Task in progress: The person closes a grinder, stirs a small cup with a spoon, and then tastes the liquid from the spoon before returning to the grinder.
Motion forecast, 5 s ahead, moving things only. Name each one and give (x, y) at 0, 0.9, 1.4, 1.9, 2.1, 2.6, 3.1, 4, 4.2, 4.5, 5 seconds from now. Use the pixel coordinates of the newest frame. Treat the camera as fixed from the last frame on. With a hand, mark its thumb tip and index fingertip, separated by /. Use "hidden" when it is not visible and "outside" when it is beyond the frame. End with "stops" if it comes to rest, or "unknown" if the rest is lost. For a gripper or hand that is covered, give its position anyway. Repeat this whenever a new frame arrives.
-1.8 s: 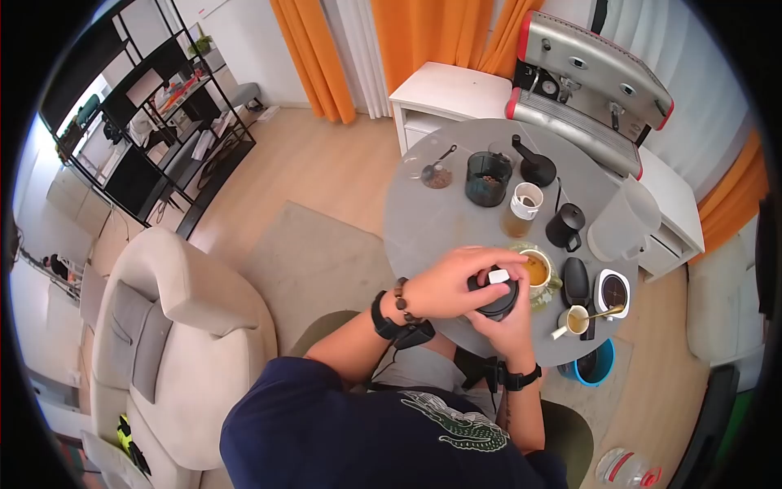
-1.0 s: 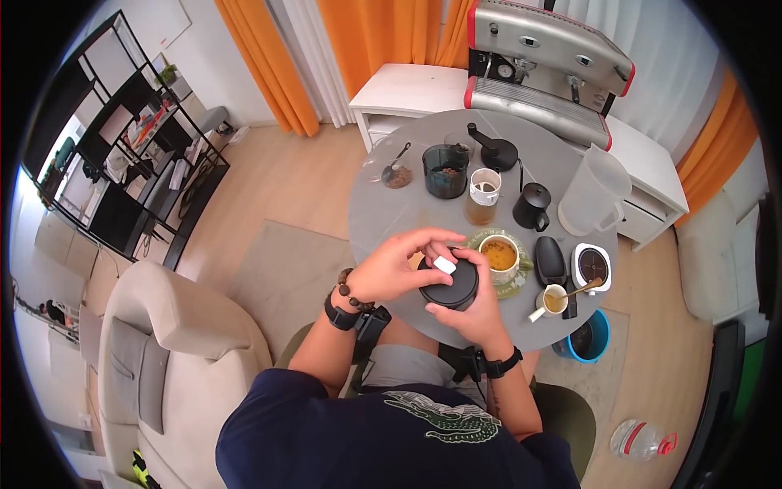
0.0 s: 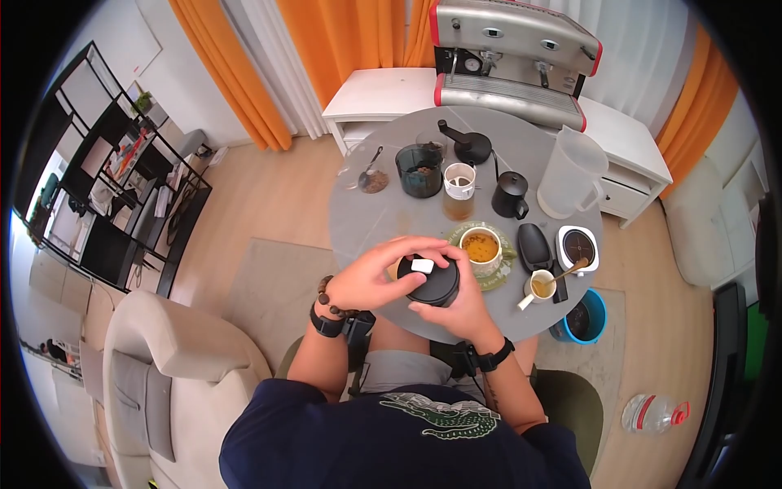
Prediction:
left hand: (424, 281)/(445, 244) (408, 267)/(435, 257) (409, 273)/(430, 256) (410, 279)/(426, 260) (410, 273)/(431, 255) (409, 271)/(433, 260) (421, 285)/(423, 265) (425, 281)/(437, 238) (433, 282)/(432, 238) (433, 277)/(434, 243) (437, 267)/(442, 237)

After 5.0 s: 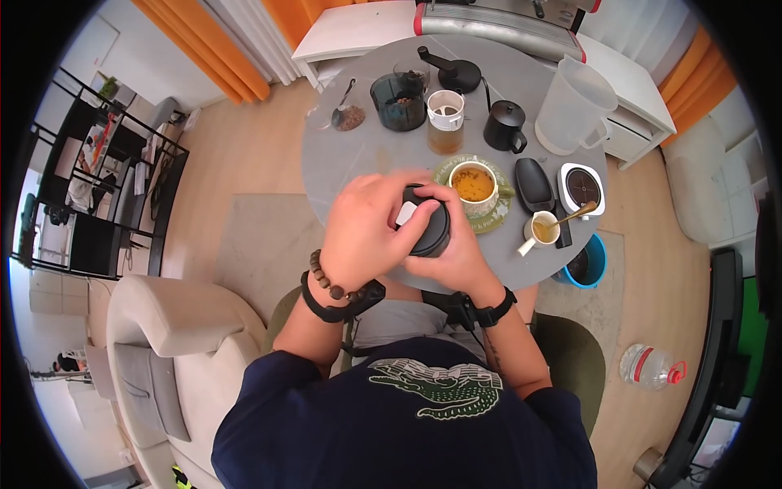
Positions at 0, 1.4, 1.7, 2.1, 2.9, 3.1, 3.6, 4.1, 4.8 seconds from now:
left hand: (421, 212)/(426, 176) (419, 204)/(434, 166) (404, 226)/(425, 193) (406, 220)/(406, 175) (393, 226)/(404, 192) (387, 218)/(396, 190) (411, 233)/(408, 196) (417, 220)/(406, 172) (420, 225)/(418, 163)
right hand: (398, 261)/(418, 190) (395, 260)/(421, 185) (396, 260)/(423, 190) (395, 262)/(417, 190) (401, 258)/(422, 191) (399, 238)/(421, 196) (400, 263)/(419, 192) stops

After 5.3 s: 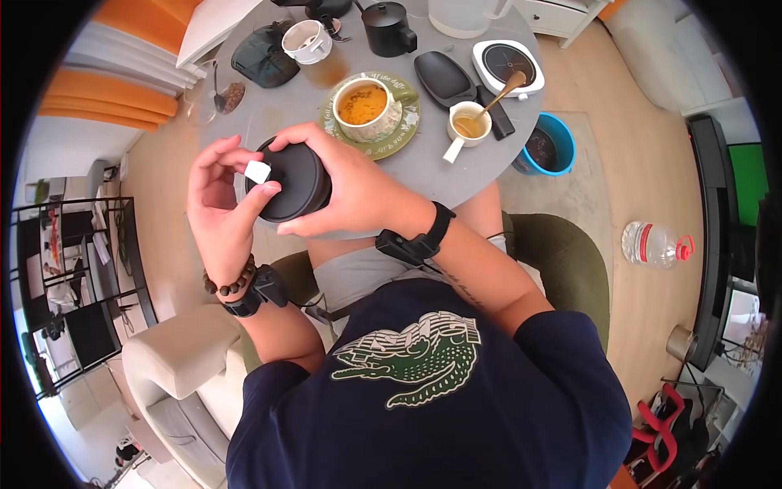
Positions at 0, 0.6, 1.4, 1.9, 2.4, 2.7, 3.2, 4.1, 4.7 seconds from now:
left hand: (273, 183)/(236, 136) (284, 165)/(252, 143) (262, 199)/(253, 153) (280, 157)/(257, 111) (265, 146)/(258, 92) (271, 142)/(259, 91) (253, 196)/(221, 121) (276, 184)/(196, 136) (279, 173)/(209, 146)

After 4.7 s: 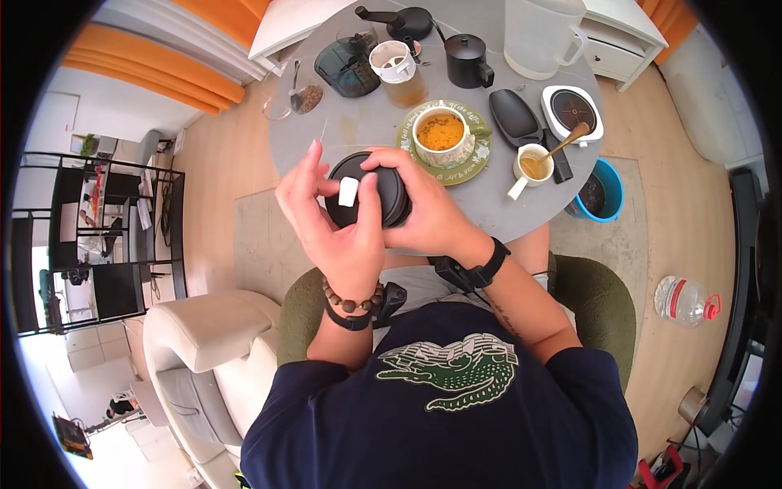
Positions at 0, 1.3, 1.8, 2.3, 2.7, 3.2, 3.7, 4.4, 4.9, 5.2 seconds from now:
left hand: (366, 183)/(307, 145) (338, 210)/(347, 128) (368, 179)/(368, 108) (354, 200)/(352, 123) (347, 207)/(345, 130) (351, 204)/(348, 135) (340, 202)/(339, 134) (342, 197)/(336, 128) (342, 198)/(334, 128) (344, 202)/(332, 137)

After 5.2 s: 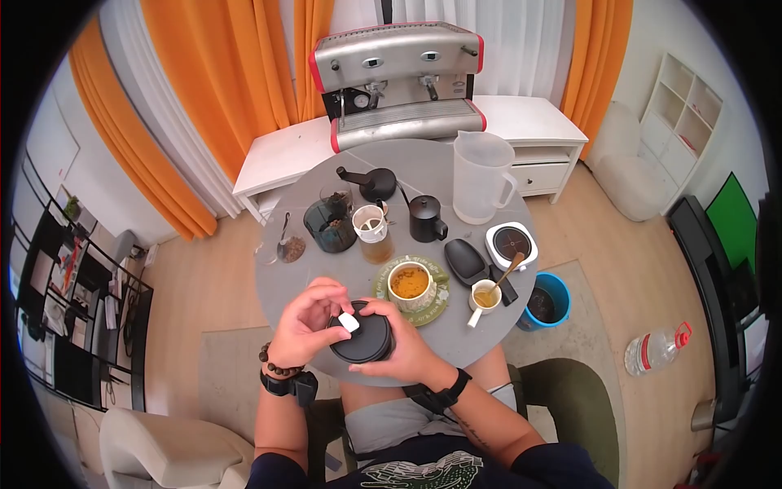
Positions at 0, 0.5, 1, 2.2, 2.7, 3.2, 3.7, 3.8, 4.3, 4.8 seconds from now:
left hand: (349, 338)/(342, 288) (360, 329)/(349, 300) (361, 346)/(364, 302) (354, 336)/(353, 281) (348, 332)/(344, 278) (360, 332)/(347, 286) (346, 335)/(343, 286) (345, 335)/(342, 288) stops

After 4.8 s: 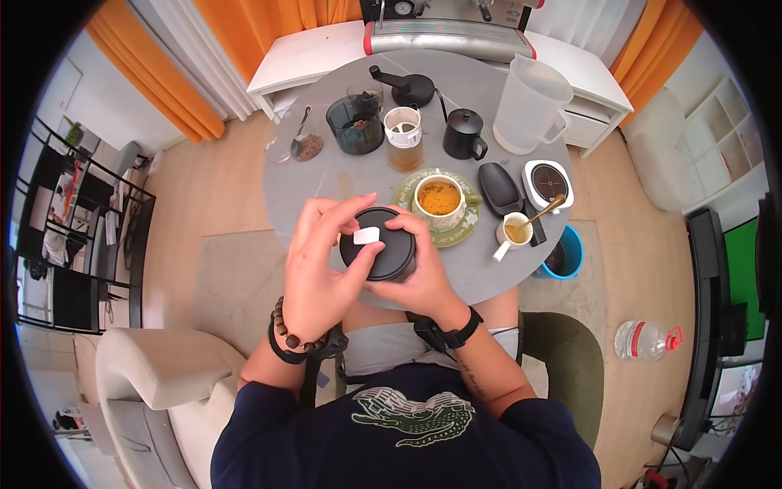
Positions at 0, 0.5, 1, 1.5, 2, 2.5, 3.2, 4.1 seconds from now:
left hand: (374, 248)/(371, 199) (376, 250)/(369, 205) (356, 253)/(371, 186) (355, 252)/(372, 197) (385, 245)/(386, 193) (388, 251)/(384, 178) (364, 243)/(380, 179) (363, 262)/(387, 184)

